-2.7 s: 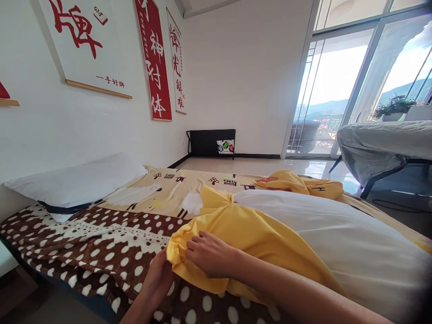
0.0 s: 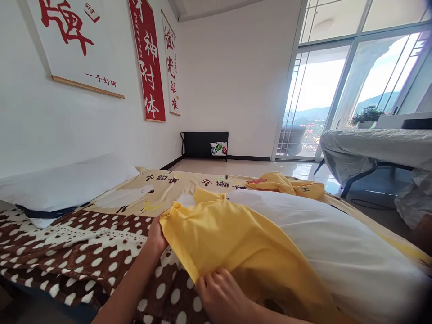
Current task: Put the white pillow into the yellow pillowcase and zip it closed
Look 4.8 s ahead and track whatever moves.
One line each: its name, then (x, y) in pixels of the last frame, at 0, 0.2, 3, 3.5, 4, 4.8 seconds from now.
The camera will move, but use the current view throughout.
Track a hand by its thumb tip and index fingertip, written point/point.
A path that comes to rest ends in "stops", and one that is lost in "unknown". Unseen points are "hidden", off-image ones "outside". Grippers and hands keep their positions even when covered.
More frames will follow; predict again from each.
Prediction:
yellow pillowcase: (236, 248) (233, 242) (228, 237) (226, 235) (233, 237) (221, 238)
right hand: (205, 286)/(205, 292) (225, 272)/(221, 266) (235, 201)/(245, 202) (236, 203)/(239, 202) (245, 211)/(252, 211) (275, 292)/(274, 290)

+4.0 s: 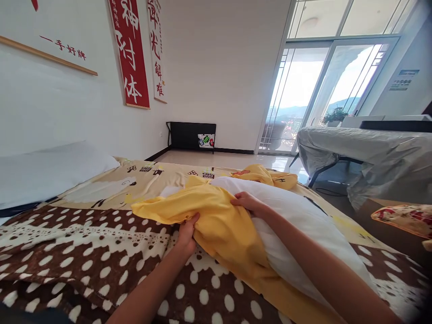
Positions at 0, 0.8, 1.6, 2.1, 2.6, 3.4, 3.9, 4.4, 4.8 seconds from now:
white pillow with dark trim: (290, 227) (290, 227) (290, 227) (290, 227) (272, 235) (308, 240) (315, 241) (297, 232) (302, 231)
yellow pillowcase: (216, 225) (204, 227) (204, 228) (196, 235) (186, 227) (162, 205) (161, 204) (166, 200) (171, 199)
left hand: (199, 214)/(196, 211) (193, 224)/(189, 216) (182, 232)/(177, 225) (180, 262)/(175, 272) unknown
right hand: (228, 201)/(235, 200) (251, 271)/(250, 270) (223, 205)/(234, 206) (241, 181)/(244, 180) (241, 186)/(243, 189) (254, 225)/(250, 213) (227, 202)/(227, 178) (223, 213)/(214, 205) (218, 217)/(211, 213)

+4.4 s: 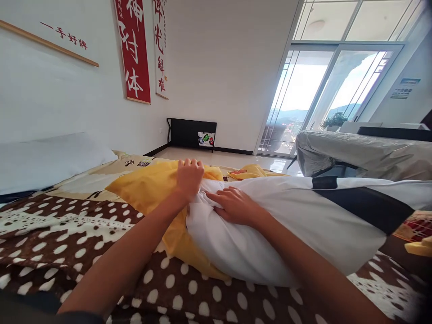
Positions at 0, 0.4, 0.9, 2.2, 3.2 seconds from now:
white pillow with dark trim: (283, 227) (289, 227) (281, 226) (292, 238) (297, 236)
yellow pillowcase: (161, 193) (165, 192) (183, 197) (199, 197) (196, 215)
left hand: (195, 170)/(198, 169) (218, 172)/(220, 169) (226, 188)/(227, 183) (166, 179)/(171, 174) (188, 176)/(186, 184)
right hand: (215, 208)/(207, 201) (210, 212)/(204, 208) (219, 195)/(216, 194) (243, 166)/(249, 177) (199, 175)/(195, 175)

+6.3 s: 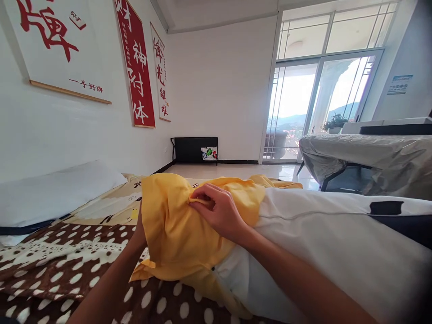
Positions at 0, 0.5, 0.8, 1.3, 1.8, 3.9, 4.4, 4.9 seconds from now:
white pillow with dark trim: (304, 248) (305, 249) (302, 249) (300, 249) (296, 246) (291, 249) (280, 240) (274, 250)
yellow pillowcase: (189, 229) (192, 233) (191, 229) (191, 229) (186, 222) (185, 219) (182, 197) (180, 210)
right hand: (191, 202)/(192, 202) (186, 204)/(188, 174) (196, 192)/(207, 200) (204, 185)/(210, 192) (201, 181)/(206, 186) (229, 192)/(238, 189) (228, 177)/(244, 178) (239, 185)/(251, 194)

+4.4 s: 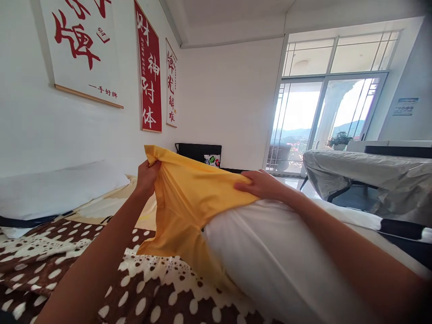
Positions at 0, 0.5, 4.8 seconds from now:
white pillow with dark trim: (283, 254) (278, 264) (257, 245)
yellow pillowcase: (188, 202) (185, 215) (171, 239)
left hand: (165, 158)/(161, 161) (164, 171)/(163, 174) unknown
right hand: (233, 186)/(249, 188) (244, 195)/(255, 205) (234, 202)/(226, 196)

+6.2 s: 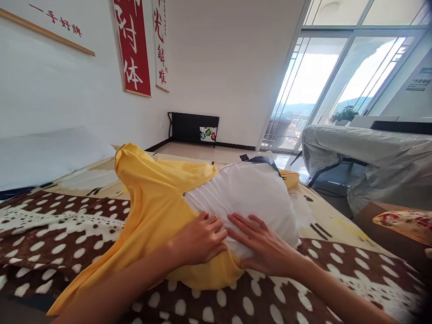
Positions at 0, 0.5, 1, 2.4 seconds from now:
left hand: (228, 250)/(221, 240) (234, 269)/(231, 260) (232, 223)/(234, 224) (217, 206)/(209, 205)
right hand: (239, 254)/(226, 228) (220, 218)/(207, 217) unknown

